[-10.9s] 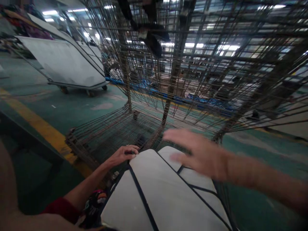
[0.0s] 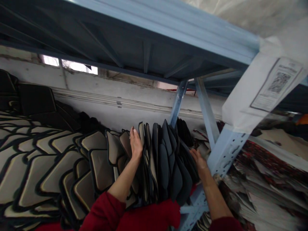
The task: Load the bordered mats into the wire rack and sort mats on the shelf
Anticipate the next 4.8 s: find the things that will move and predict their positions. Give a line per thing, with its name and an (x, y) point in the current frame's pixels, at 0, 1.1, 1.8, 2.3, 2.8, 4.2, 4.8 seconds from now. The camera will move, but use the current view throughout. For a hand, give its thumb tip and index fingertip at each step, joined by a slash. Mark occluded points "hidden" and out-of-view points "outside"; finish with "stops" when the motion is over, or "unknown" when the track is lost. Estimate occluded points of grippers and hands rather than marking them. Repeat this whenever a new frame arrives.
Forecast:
stack of black-bordered beige mats: (165, 164) (159, 168) (169, 164) (166, 163) (160, 163) (159, 163) (157, 165)
left hand: (134, 130)/(134, 127) (141, 124)/(144, 122) (167, 122)/(168, 124) (152, 122)/(155, 125) (137, 120)/(137, 129) (163, 120)/(162, 120) (156, 122)/(150, 120)

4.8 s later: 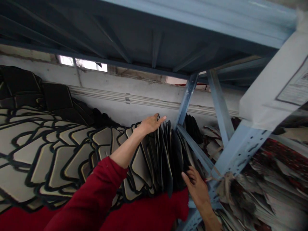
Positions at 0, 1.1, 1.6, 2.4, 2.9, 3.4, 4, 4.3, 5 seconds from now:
stack of black-bordered beige mats: (166, 159) (163, 156) (165, 156) (168, 157) (169, 157) (175, 160) (164, 157) (160, 160) (160, 160)
dark grey unbordered mats: hidden (186, 154) (191, 148) (200, 137) (198, 154) (201, 158) (191, 159) stops
right hand: (184, 173)/(188, 167) (197, 156)/(195, 148) unknown

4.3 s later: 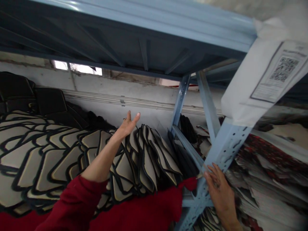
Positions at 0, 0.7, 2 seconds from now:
left hand: (139, 114)/(128, 112) (125, 125)/(119, 120) unknown
right hand: (205, 172)/(209, 164) (188, 148)/(184, 145) unknown

